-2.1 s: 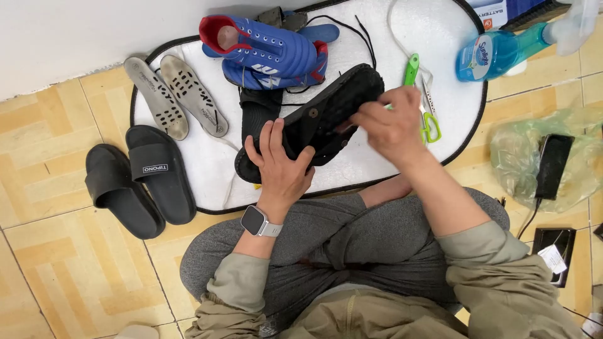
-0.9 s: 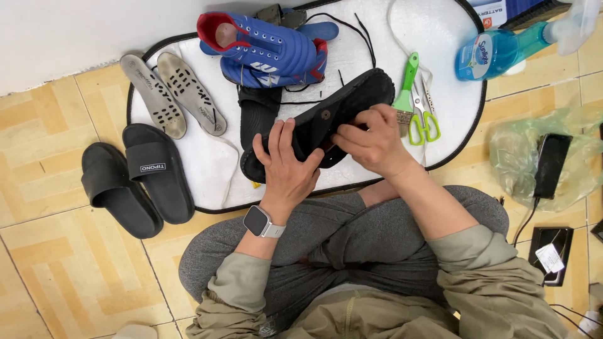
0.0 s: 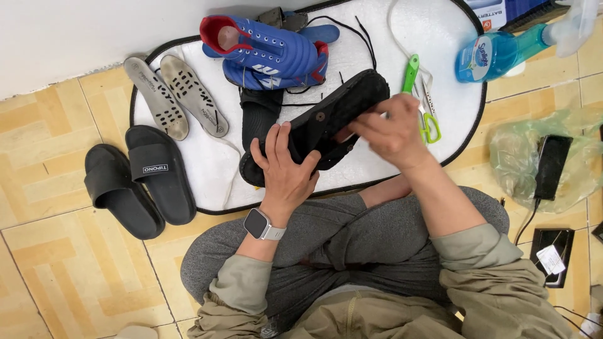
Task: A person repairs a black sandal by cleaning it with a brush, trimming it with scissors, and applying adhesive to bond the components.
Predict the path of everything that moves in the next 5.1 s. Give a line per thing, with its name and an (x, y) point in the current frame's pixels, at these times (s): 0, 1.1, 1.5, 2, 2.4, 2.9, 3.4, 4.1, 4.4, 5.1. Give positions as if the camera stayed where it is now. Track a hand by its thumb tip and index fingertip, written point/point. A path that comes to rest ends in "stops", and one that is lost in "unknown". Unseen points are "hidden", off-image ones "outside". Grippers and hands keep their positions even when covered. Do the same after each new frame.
black sandal with studded strap: (318, 124) (317, 127) (320, 126) (324, 123) (331, 134) (333, 129) (333, 131) (332, 132) (331, 132) (325, 131)
folded brown sandpaper strip: (345, 134) hidden hidden (336, 136) (342, 134) (341, 136) (353, 125) (365, 120) (354, 124) (348, 130)
left hand: (311, 155)/(313, 151) (309, 149)/(314, 153) (312, 150)/(316, 153) (321, 159)/(320, 148) (329, 167)/(329, 152) (330, 166)/(331, 152) (330, 168)/(331, 153) (327, 167)/(330, 154) (326, 165)/(329, 153) (321, 166)/(323, 153)
right hand: (364, 132)/(353, 130) (340, 135)/(330, 146) (342, 129)/(330, 144) (349, 121)/(342, 130) (358, 119)/(352, 131) (357, 129)/(345, 131) (364, 116)/(360, 120) (379, 107)/(372, 114) (375, 112)/(362, 117) (363, 111)/(357, 120)

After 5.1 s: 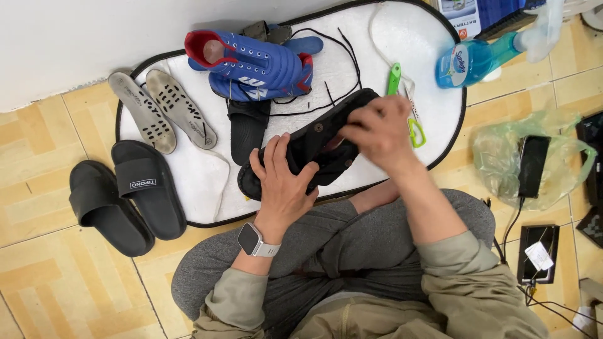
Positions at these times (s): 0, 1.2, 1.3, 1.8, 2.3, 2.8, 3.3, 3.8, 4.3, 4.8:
folded brown sandpaper strip: (335, 142) (368, 120) (333, 152) (382, 105) (375, 112) (369, 119) (344, 148) (374, 117) (333, 149) (368, 116)
left hand: (311, 177)/(312, 165) (308, 170)/(312, 161) (307, 170)/(311, 161) (305, 156)/(310, 162) (313, 157)/(311, 165) (312, 157)/(312, 164) (315, 159)/(314, 165) (309, 154)/(310, 162) (313, 174)/(317, 161) (315, 178)/(318, 163)
right hand: (350, 124)/(344, 133) (361, 110)/(363, 121) (339, 132)/(342, 148) (367, 102)/(371, 114) (339, 138)/(338, 157) (369, 108)/(372, 120) (348, 136)/(344, 148) (392, 98)/(381, 115) (344, 130)/(331, 149) (379, 95)/(370, 116)

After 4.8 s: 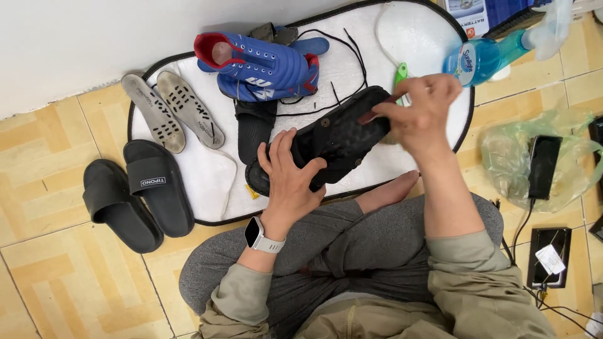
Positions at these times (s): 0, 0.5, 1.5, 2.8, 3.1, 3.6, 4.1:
black sandal with studded strap: (322, 139) (326, 141) (329, 145) (335, 142) (333, 142) (327, 148) (322, 153)
folded brown sandpaper strip: (372, 114) (339, 141) (345, 142) (431, 75) (420, 78) (385, 109) (411, 90)
left hand: (320, 177)/(322, 162) (326, 180)/(327, 163) (329, 184)/(331, 166) (326, 185)/(322, 170) (327, 179)/(321, 169) (320, 183)/(323, 168) (318, 191)/(318, 176)
right hand: (383, 93)/(374, 114) (342, 126)/(344, 139) (351, 121)/(347, 137) (427, 83)/(433, 77) (422, 81)/(421, 83) (390, 94)/(393, 103) (408, 82)/(410, 91)

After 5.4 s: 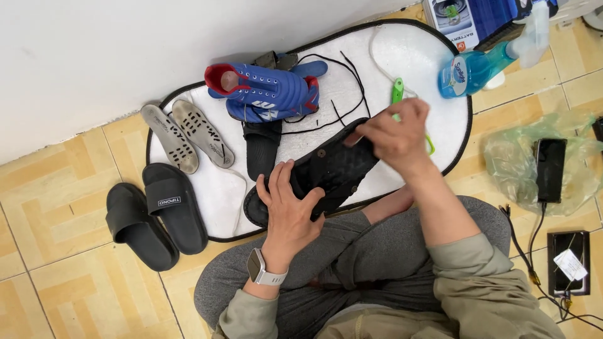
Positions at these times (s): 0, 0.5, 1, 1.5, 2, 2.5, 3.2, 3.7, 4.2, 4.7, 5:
folded brown sandpaper strip: (354, 137) (328, 169) (352, 140) (329, 166) (333, 161) (344, 147) (359, 129) (343, 154) (345, 147) stops
right hand: (370, 123)/(359, 131) (338, 158)/(332, 162) (368, 123)/(361, 132) (338, 148)/(331, 160) (341, 147)/(335, 158) (340, 143)/(333, 156) (350, 127)/(355, 136) (339, 149)/(341, 162) (341, 141)/(342, 151) (350, 133)/(347, 146) (346, 133)/(344, 146)

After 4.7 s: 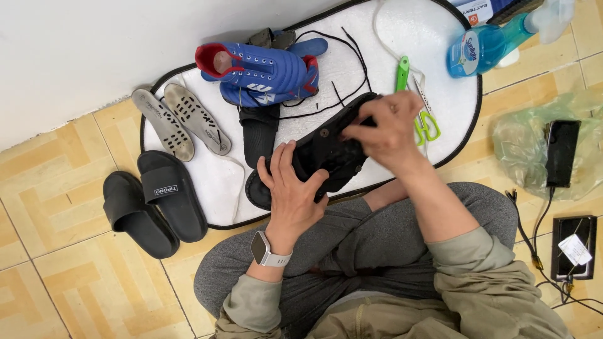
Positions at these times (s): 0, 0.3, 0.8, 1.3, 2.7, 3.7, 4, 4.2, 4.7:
black sandal with studded strap: (320, 150) (322, 151) (321, 152) (321, 152) (311, 151) (309, 151) (309, 150) (308, 151) (307, 155)
folded brown sandpaper strip: (347, 137) (344, 136) (348, 130) (356, 119) (391, 117) (411, 119) (398, 123) (376, 122) (353, 129)
left hand: (321, 186)/(323, 172) (325, 187)/(325, 175) (325, 188)/(324, 176) (326, 188)/(326, 177) (308, 188)/(303, 175) (308, 187)/(303, 174) (308, 186)/(304, 174) stops
right hand: (348, 120)/(346, 134) (343, 120)/(342, 134) (354, 108)/(347, 127) (353, 105)/(351, 120) (406, 89)/(402, 96) (422, 80)/(384, 102) (407, 103)/(382, 98) (379, 133)/(375, 121) (358, 135)/(349, 126)

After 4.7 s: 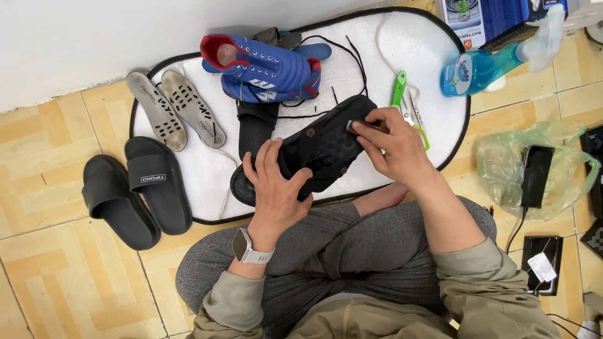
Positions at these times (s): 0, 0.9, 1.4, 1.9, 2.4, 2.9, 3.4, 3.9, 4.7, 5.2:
black sandal with studded strap: (309, 150) (314, 151) (314, 150) (316, 148) (317, 148) (318, 147) (318, 141) (310, 137) (313, 139) (327, 131)
folded brown sandpaper strip: (356, 127) (322, 155) (355, 116) (353, 112) (358, 110) (347, 121) (415, 90) (335, 140) (334, 145) (406, 89)
left hand: (307, 185)/(308, 171) (310, 188)/(311, 173) (313, 185)/(314, 171) (315, 182)/(317, 170) (317, 184)/(318, 171) (317, 182)/(318, 170) (315, 175)/(309, 166) (306, 166)/(307, 164) (310, 171)/(310, 166) (329, 169)/(323, 154)
right hand: (360, 134)/(353, 124) (322, 155)/(321, 158) (361, 124)/(355, 122) (354, 121)/(351, 113) (360, 120)/(356, 113) (350, 129)/(346, 125) (417, 96)/(415, 87) (341, 149)/(336, 145) (351, 145)/(337, 148) (416, 99)/(409, 91)

